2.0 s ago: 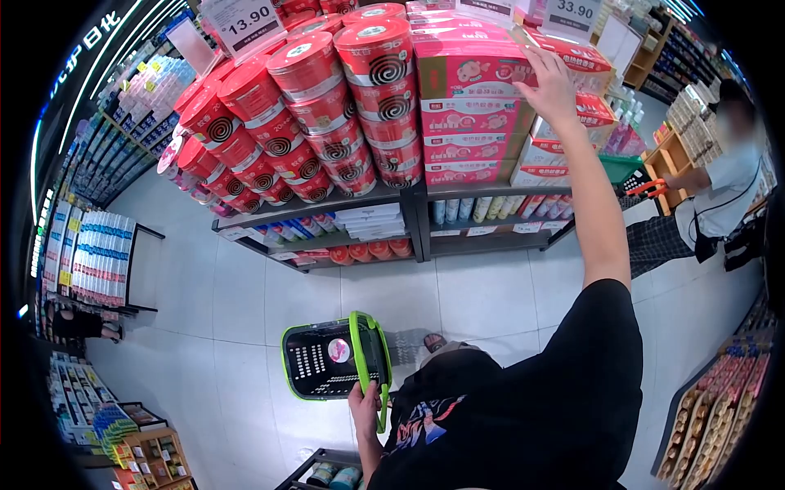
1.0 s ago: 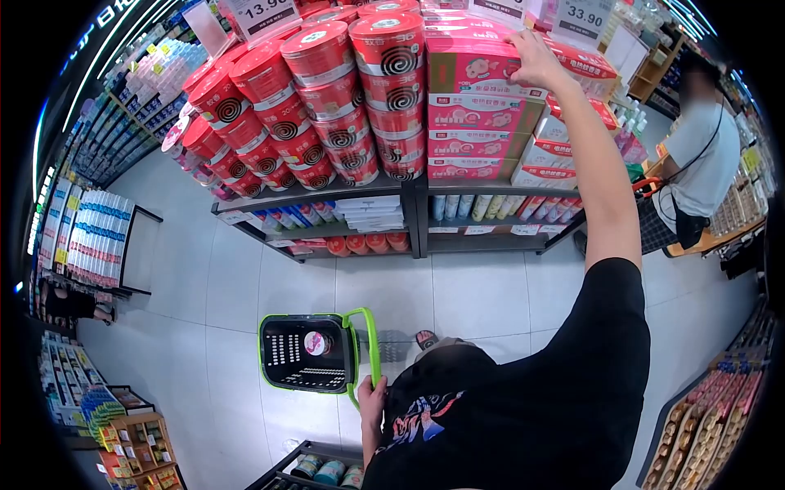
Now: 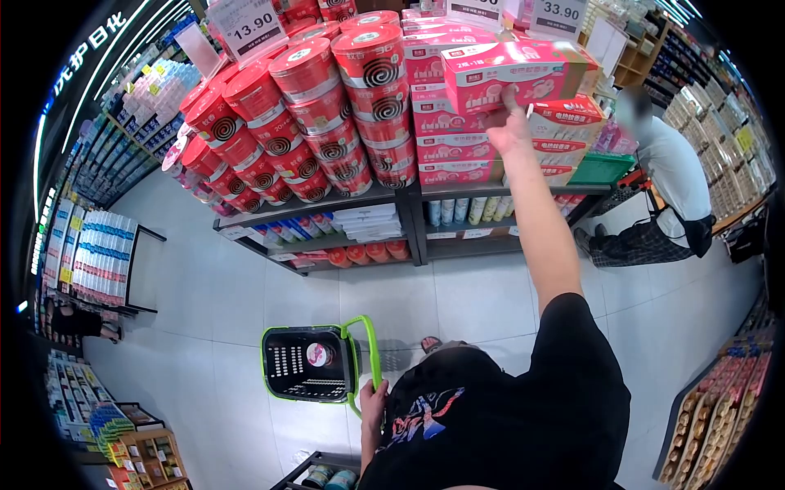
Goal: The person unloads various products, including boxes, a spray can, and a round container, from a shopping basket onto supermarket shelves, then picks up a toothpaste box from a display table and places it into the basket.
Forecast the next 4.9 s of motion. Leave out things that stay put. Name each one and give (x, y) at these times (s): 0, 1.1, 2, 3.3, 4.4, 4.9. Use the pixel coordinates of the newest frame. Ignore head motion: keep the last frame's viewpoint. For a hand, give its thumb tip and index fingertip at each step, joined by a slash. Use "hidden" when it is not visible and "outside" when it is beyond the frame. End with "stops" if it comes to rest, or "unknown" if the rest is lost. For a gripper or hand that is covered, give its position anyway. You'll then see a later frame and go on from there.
black shopping basket with green handle: (310, 363) (308, 363) (310, 363) (249, 389) (179, 320) (174, 278)
pink product box: (515, 73) (472, 74) (469, 71) (458, 74) stops
left hand: (385, 381)/(385, 387) (388, 383)/(388, 388) (389, 383)/(389, 387) (339, 446)/(332, 447) (208, 384)/(203, 383) (186, 350)/(183, 348)
right hand: (509, 85)/(503, 79) (466, 93)/(465, 112) (490, 91)/(536, 77) (346, 427)/(351, 409) (213, 372)/(224, 362) (192, 345)/(204, 339)

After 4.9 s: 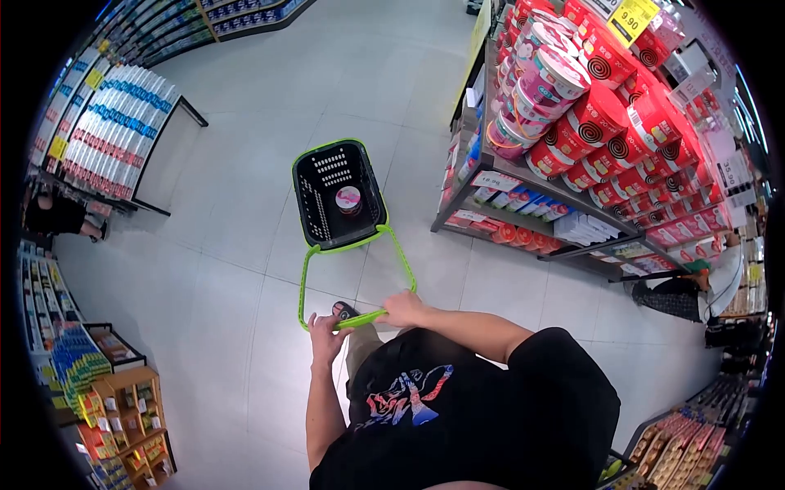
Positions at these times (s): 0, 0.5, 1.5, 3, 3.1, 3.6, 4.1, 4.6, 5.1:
black shopping basket with green handle: (340, 196) (339, 146) (365, 83) (375, 79) (378, 100) (373, 150) (369, 159) (371, 161) (369, 167)
round pink and white tub: (348, 200) (348, 200) (348, 200) (348, 200) (348, 200) (378, 155) (383, 149) (383, 159) (381, 180)
left hand: (354, 329)/(340, 322) (321, 263)/(314, 257) (333, 132)/(335, 127) (358, 115)/(356, 118) (365, 128)/(364, 129) (376, 147)/(373, 148) (384, 144)/(382, 146) (388, 148)/(389, 149) (387, 160)/(394, 160)
right hand: (376, 323)/(391, 312) (344, 264)/(361, 261) (378, 119)/(385, 128) (370, 102)/(387, 112) (369, 118)/(384, 128) (377, 126)/(377, 134) (383, 143)/(387, 147) (392, 133)/(398, 141) (389, 136)/(396, 146)

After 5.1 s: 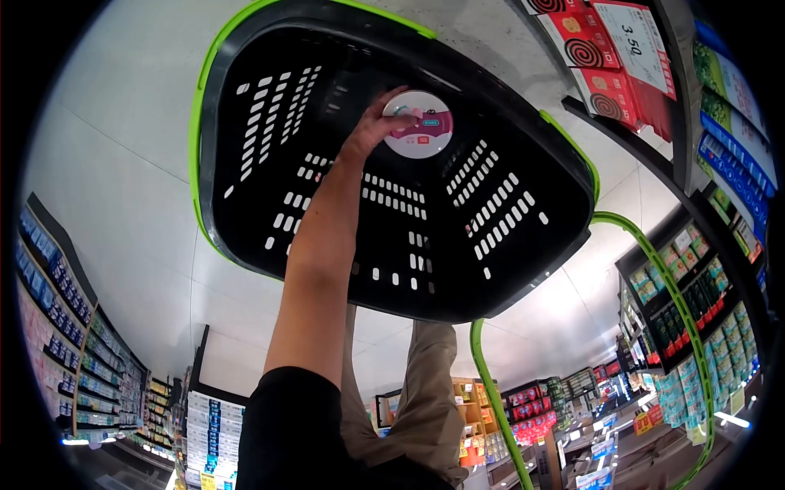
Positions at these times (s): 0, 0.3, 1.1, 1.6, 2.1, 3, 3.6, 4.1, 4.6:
black shopping basket with green handle: (392, 157) (393, 161) (397, 165) (536, 318) outside hidden hidden hidden hidden
round pink and white tub: (417, 124) (457, 146) (463, 151) (468, 203) outside hidden hidden hidden hidden
left hand: (416, 123)/(407, 89) (451, 143)/(446, 108) (455, 149)/(441, 120) (457, 245)/(441, 195) outside unknown
right hand: (645, 488)/(658, 477) (644, 488)/(654, 480) outside/(643, 486) (639, 448)/(654, 430) (649, 451)/(652, 441) outside unknown

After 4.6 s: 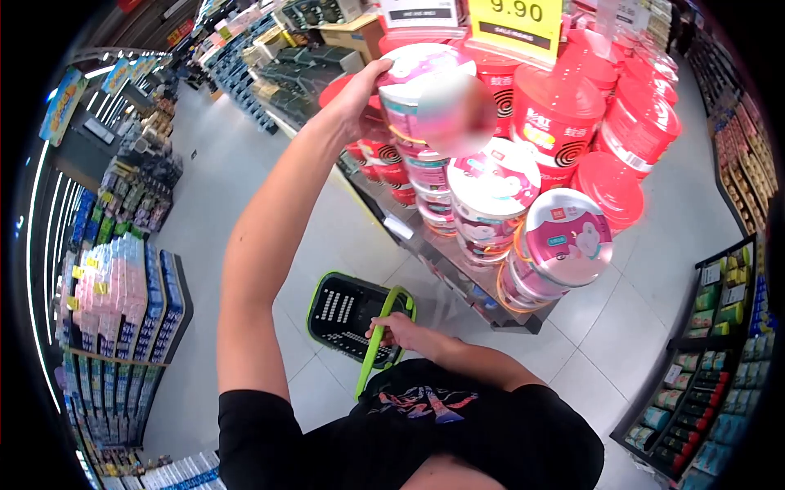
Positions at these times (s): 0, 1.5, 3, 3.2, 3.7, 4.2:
black shopping basket with green handle: (356, 318) (347, 320) (282, 407) (284, 406) (294, 431) (303, 462)
left hand: (386, 62)/(398, 93) (347, 353)/(355, 355) unknown
right hand: (373, 320)/(371, 328) (371, 351)/(368, 359) (326, 445)/(331, 443) (330, 448)/(336, 445) (332, 464)/(334, 462) (324, 488)/(325, 488)

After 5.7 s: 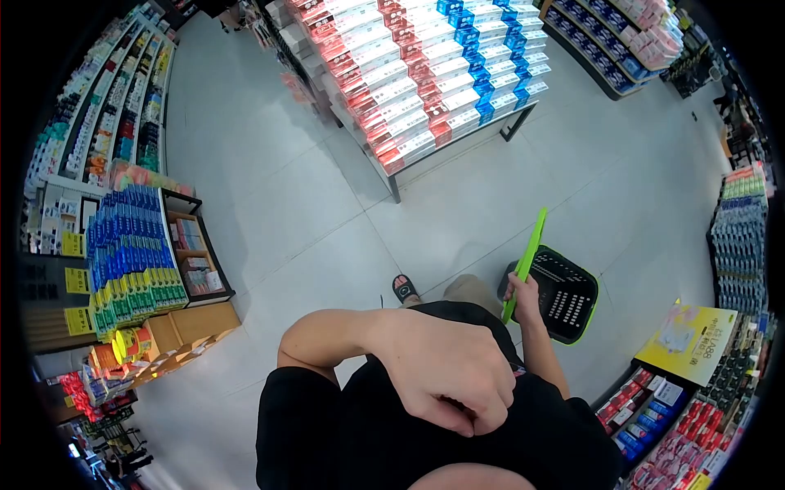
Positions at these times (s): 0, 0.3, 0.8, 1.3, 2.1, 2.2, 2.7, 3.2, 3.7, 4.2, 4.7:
black shopping basket with green handle: (554, 294) (546, 266) (561, 230) (538, 199) (533, 193) (531, 193) (533, 212) (543, 228) stops
left hand: (471, 430)/(466, 417) (484, 349)/(488, 335) (515, 173)/(516, 177) (452, 125)/(452, 136) (449, 131)/(450, 137) (452, 141)/(451, 146) (419, 123)/(420, 123) (309, 8)/(291, 3) (314, 13)/(295, 13) (311, 14)/(292, 15) (316, 0)/outside
right hand: (511, 275)/(512, 275) (509, 247)/(509, 248) (514, 212)/(512, 215) (483, 203)/(483, 207) (482, 201)/(484, 211) (483, 200)/(485, 208) (488, 198)/(493, 204) (488, 205)/(493, 212) (485, 205)/(493, 216) stops

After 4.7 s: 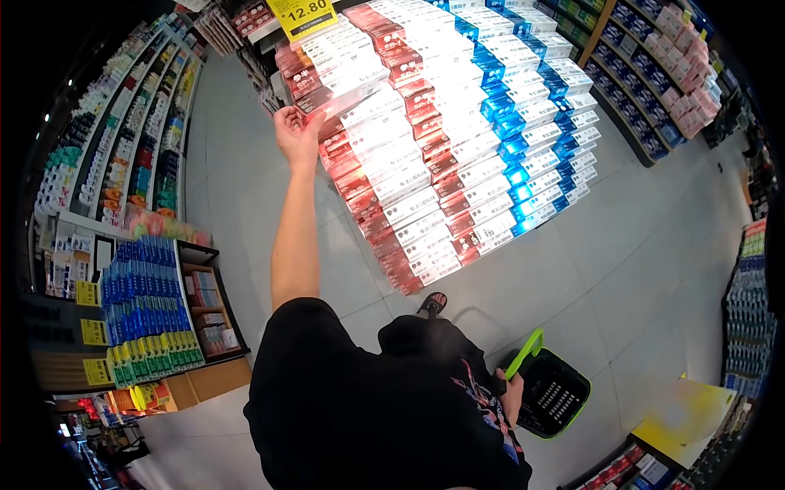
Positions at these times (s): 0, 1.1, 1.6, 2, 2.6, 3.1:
black shopping basket with green handle: (546, 391) (553, 394) (562, 403) (554, 421) (565, 425) (558, 406)
red and white toothpaste box: (342, 104) (421, 135) (520, 203) (590, 310) (547, 383) (508, 376)
left hand: (323, 112)/(297, 108) (375, 101)/(368, 104) (507, 160)/(500, 158) (610, 286)/(606, 274) (557, 381)/(566, 372) (506, 372)/(513, 370)
right hand: (499, 372)/(504, 377) (498, 374)/(503, 377) (495, 382)/(502, 386) (504, 417)/(506, 419) (522, 431)/(510, 433) (514, 427)/(507, 434)

